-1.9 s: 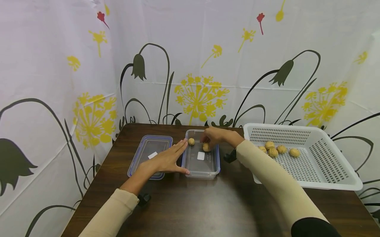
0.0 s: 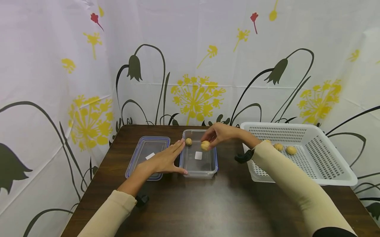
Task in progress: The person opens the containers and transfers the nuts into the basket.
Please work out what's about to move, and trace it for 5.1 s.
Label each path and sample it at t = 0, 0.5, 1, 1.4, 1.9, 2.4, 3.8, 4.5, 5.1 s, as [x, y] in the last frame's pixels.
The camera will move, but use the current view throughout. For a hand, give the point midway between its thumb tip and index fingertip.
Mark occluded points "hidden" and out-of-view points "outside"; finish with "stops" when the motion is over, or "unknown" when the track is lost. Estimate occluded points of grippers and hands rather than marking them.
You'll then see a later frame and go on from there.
tan walnut: [205, 145] [219, 144] [237, 140] [255, 137] [270, 138] [274, 140] [271, 142] stops
right hand: [198, 145] [211, 144] [229, 140] [245, 137] [260, 137] [263, 139] [247, 131] [218, 132] [198, 136]

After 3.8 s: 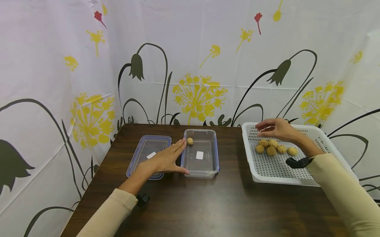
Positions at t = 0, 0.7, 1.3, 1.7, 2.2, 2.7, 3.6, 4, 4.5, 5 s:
right hand: [249, 131] [220, 132] [200, 136] [191, 139] [187, 141] [185, 142] [183, 146] stops

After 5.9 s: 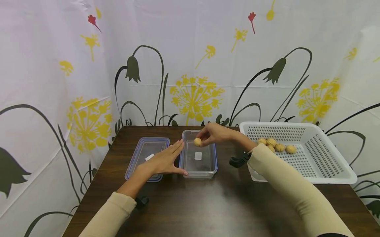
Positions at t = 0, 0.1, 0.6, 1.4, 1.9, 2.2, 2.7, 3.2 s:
tan walnut: [198, 142] [200, 142] [218, 141] [256, 138] [271, 141] [277, 146] [278, 153] [276, 157]
right hand: [191, 143] [194, 142] [211, 142] [248, 139] [263, 142] [268, 147] [269, 154] [268, 156]

